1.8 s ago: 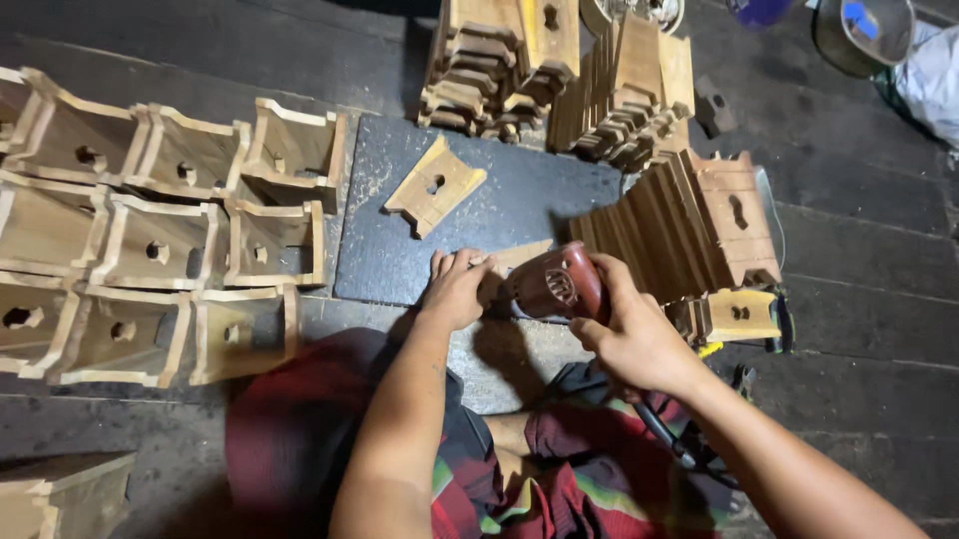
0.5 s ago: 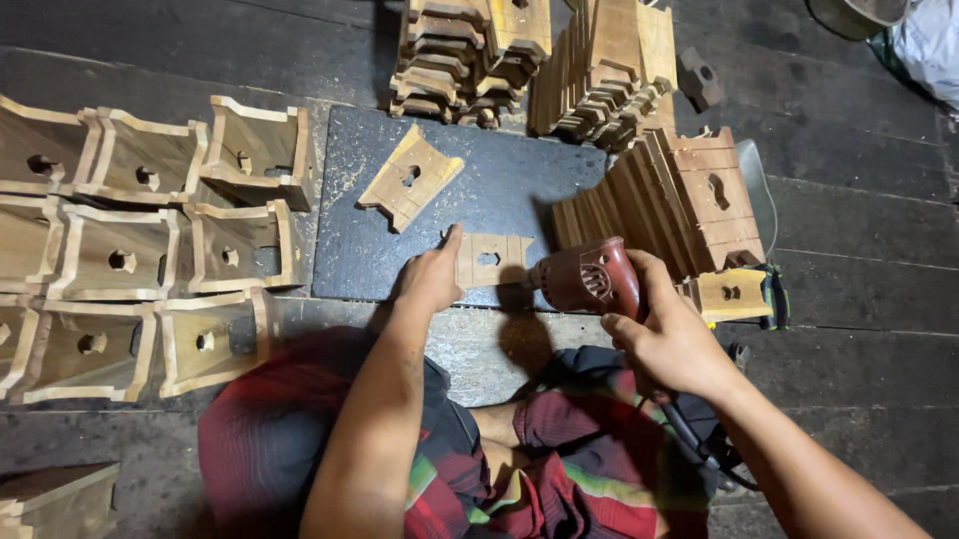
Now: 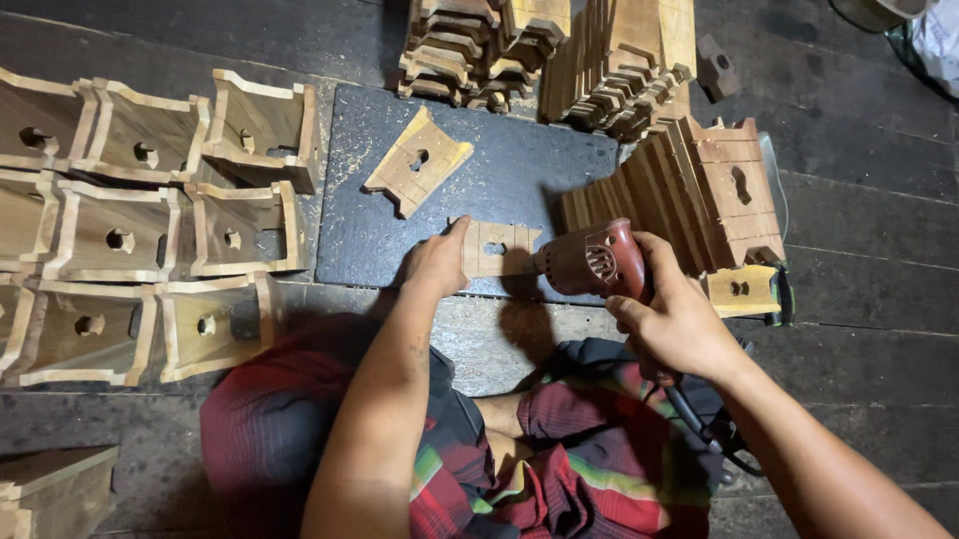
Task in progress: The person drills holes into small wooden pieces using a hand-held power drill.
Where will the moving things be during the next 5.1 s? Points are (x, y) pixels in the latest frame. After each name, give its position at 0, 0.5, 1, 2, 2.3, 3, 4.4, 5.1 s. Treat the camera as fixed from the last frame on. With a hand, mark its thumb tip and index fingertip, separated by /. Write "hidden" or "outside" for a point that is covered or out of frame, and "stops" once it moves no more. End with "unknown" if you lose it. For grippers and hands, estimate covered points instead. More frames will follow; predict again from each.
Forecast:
red power drill: (592, 262) (590, 263) (581, 263) (561, 264) (561, 265) (558, 265) (536, 265) (529, 267)
right hand: (615, 302)/(627, 239) (615, 302)/(626, 241) (602, 301)/(616, 240) (587, 304)/(598, 240) (586, 306)/(596, 241) (580, 305)/(592, 244) (566, 303)/(575, 240) (556, 309)/(565, 237)

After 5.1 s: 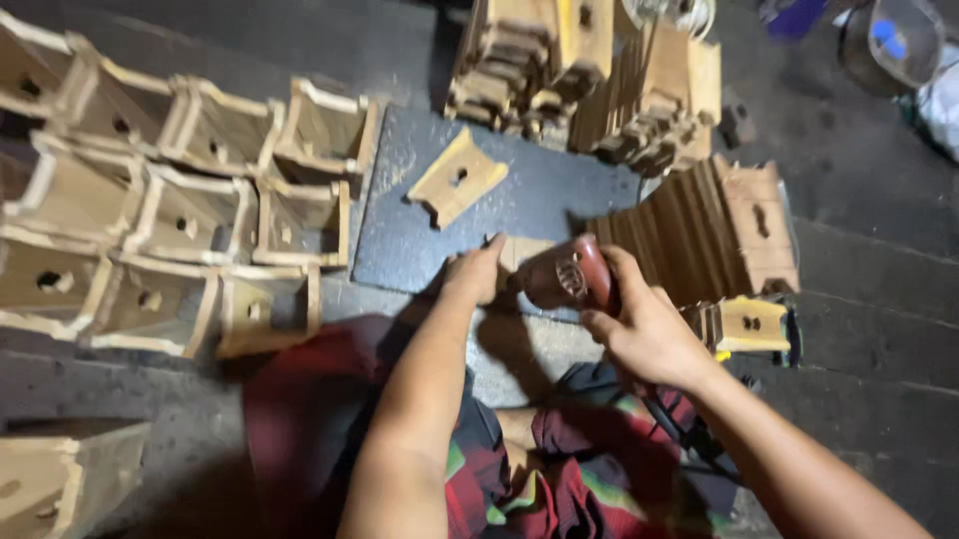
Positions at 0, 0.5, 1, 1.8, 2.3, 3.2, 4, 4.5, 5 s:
red power drill: (565, 277) (695, 414) (665, 438) (665, 442) (689, 475) (681, 471) (667, 451) (665, 444) (662, 437)
tan wooden piece with keyhole: (523, 252) (516, 273) (531, 254) (464, 176) (453, 183) stops
pale yellow wooden piece with keyhole: (752, 323) (752, 323) (752, 323) (752, 323) (752, 323) (771, 329) (676, 387) (556, 221) (565, 293)
left hand: (487, 283)/(503, 237) (496, 258)/(494, 216) (542, 284)/(519, 230) (468, 217)/(453, 158) (791, 428)/(786, 421) (753, 360)/(783, 292) (688, 445)/(658, 359) (559, 263)/(546, 216) (549, 327)/(562, 288)
right hand: (589, 317)/(599, 253) (719, 482)/(764, 430) (682, 500)/(695, 459) (683, 503)/(705, 462) (685, 508)/(704, 463) (694, 504)/(701, 457) (682, 506)/(701, 462) unknown

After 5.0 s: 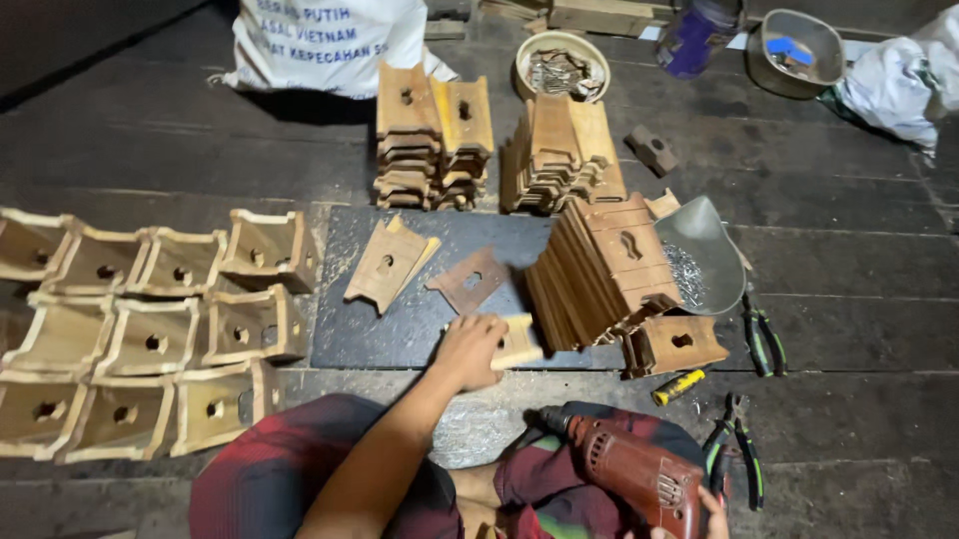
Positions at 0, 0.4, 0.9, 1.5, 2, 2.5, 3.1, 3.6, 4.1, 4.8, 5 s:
red power drill: (637, 472) (616, 404) (569, 352) (569, 364) (563, 357) (549, 340) (535, 336) (532, 337) (531, 339) (531, 337) (528, 330)
pale yellow wooden piece with keyhole: (508, 341) (482, 336) stops
left hand: (497, 377)/(504, 337) (475, 380)/(478, 321) (471, 370)/(461, 316) (472, 365)/(458, 312) (473, 369)/(449, 320) (460, 337)/(450, 319) (460, 334)/(453, 315) (461, 334)/(455, 315) (462, 333)/(454, 315) (464, 334)/(453, 311) (456, 364)/(454, 308)
right hand: (655, 531)/(697, 486) (635, 455)/(664, 390) (588, 391)/(605, 334) (587, 408)/(604, 351) (581, 396)/(595, 336) (568, 375)/(582, 313) (552, 369)/(565, 316) (550, 368)/(561, 315) (549, 376)/(560, 316) (549, 375)/(565, 316) (547, 369)/(560, 309)

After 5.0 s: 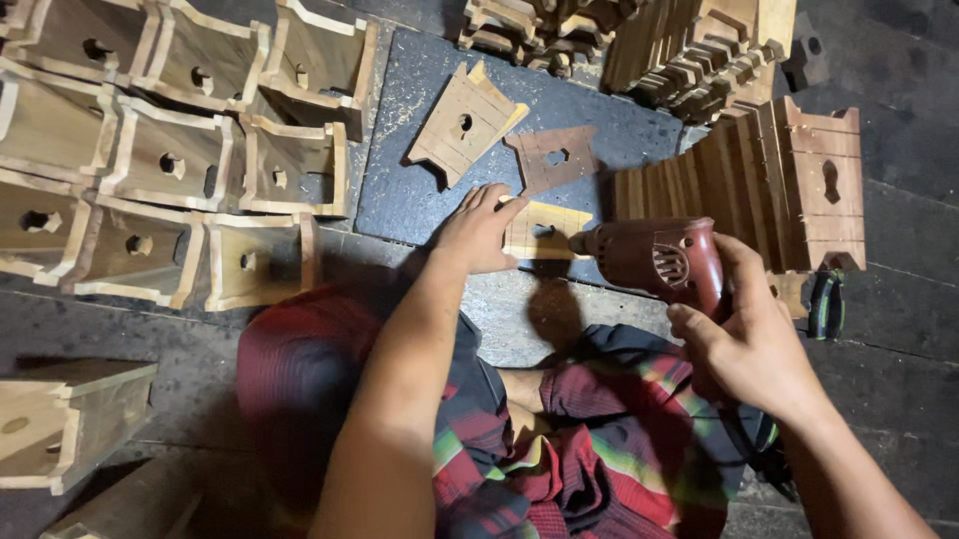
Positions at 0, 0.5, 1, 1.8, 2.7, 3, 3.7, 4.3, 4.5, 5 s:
red power drill: (659, 259) (636, 260) (630, 258) (620, 261) (598, 256) (595, 257) (598, 257) (599, 256) (599, 255) (582, 261)
right hand: (678, 312)/(708, 243) (657, 310)/(683, 241) (652, 305)/(676, 238) (637, 310)/(663, 244) (621, 305)/(645, 234) (620, 305)/(643, 237) (624, 308)/(646, 239) (623, 301)/(644, 234) (622, 301)/(644, 237) (595, 307)/(619, 237)

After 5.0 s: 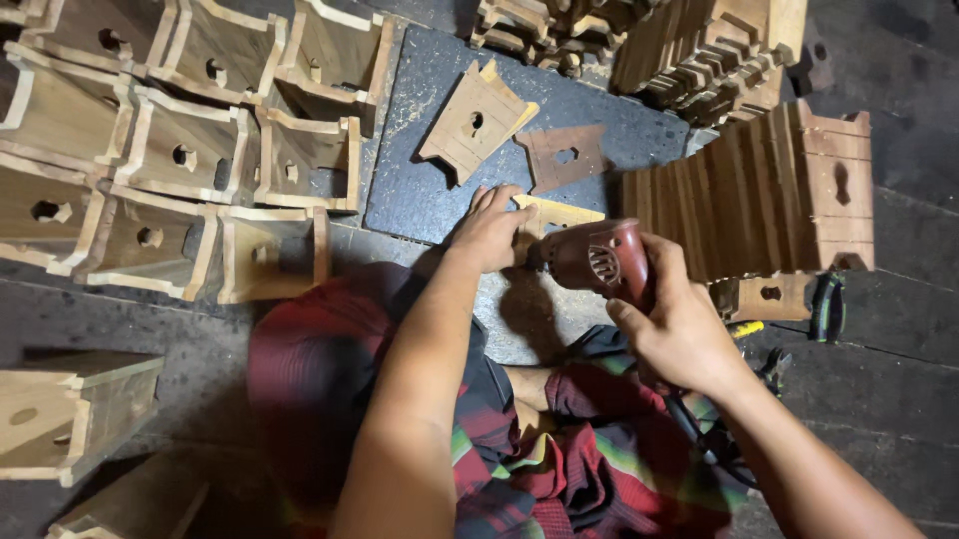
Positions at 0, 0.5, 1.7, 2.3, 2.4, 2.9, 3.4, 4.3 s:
red power drill: (595, 260) (703, 294) (695, 295) (667, 261) (665, 261) (661, 255) (653, 254) (642, 250)
left hand: (516, 251)/(533, 217) (528, 272)/(526, 223) (530, 256)/(527, 207) (517, 251)/(524, 211) stops
right hand: (609, 307)/(632, 237) (721, 357)/(764, 286) (714, 349)/(748, 283) (679, 306)/(712, 242) (685, 303)/(715, 243) (673, 299)/(703, 238) (666, 297)/(697, 241) (661, 298)/(689, 235)

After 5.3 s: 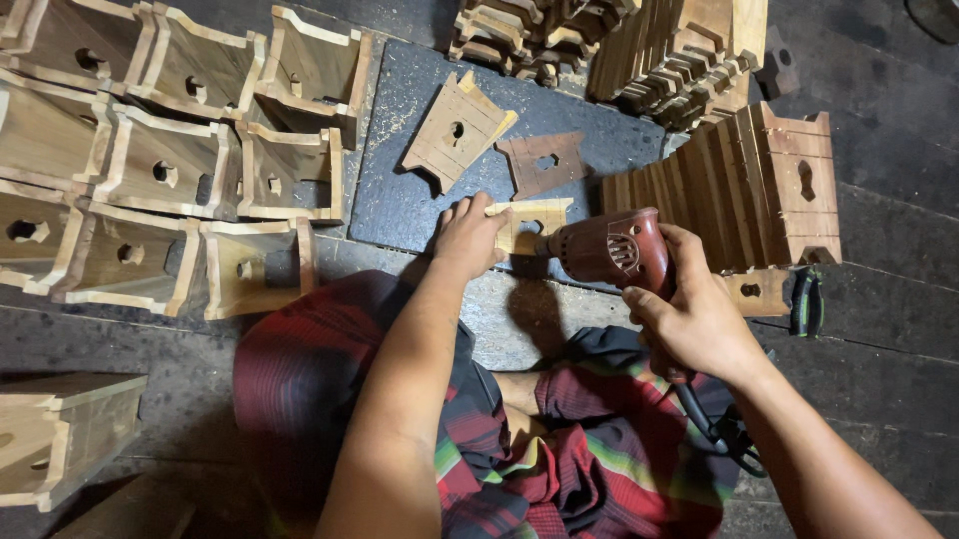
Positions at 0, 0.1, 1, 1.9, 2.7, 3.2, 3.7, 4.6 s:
red power drill: (613, 250) (613, 250) (622, 251) (583, 245) (578, 246) (564, 249) (718, 347) (635, 414)
pale yellow wooden piece with keyhole: (530, 226) (531, 226) (531, 225) (525, 220) (525, 214) (523, 214) (534, 232) (466, 116)
left hand: (506, 258)/(508, 216) (506, 258)/(509, 216) (507, 257)/(511, 216) (488, 246)/(507, 224) (490, 246)/(507, 222) (492, 248)/(506, 223) (498, 265)/(500, 226) (477, 176)/(436, 127)
right hand: (637, 291)/(658, 235) (636, 293)/(657, 236) (638, 297)/(662, 229) (608, 289)/(630, 225) (603, 286)/(623, 226) (582, 292)/(601, 228) (742, 409)/(780, 338) (672, 434)/(645, 417)

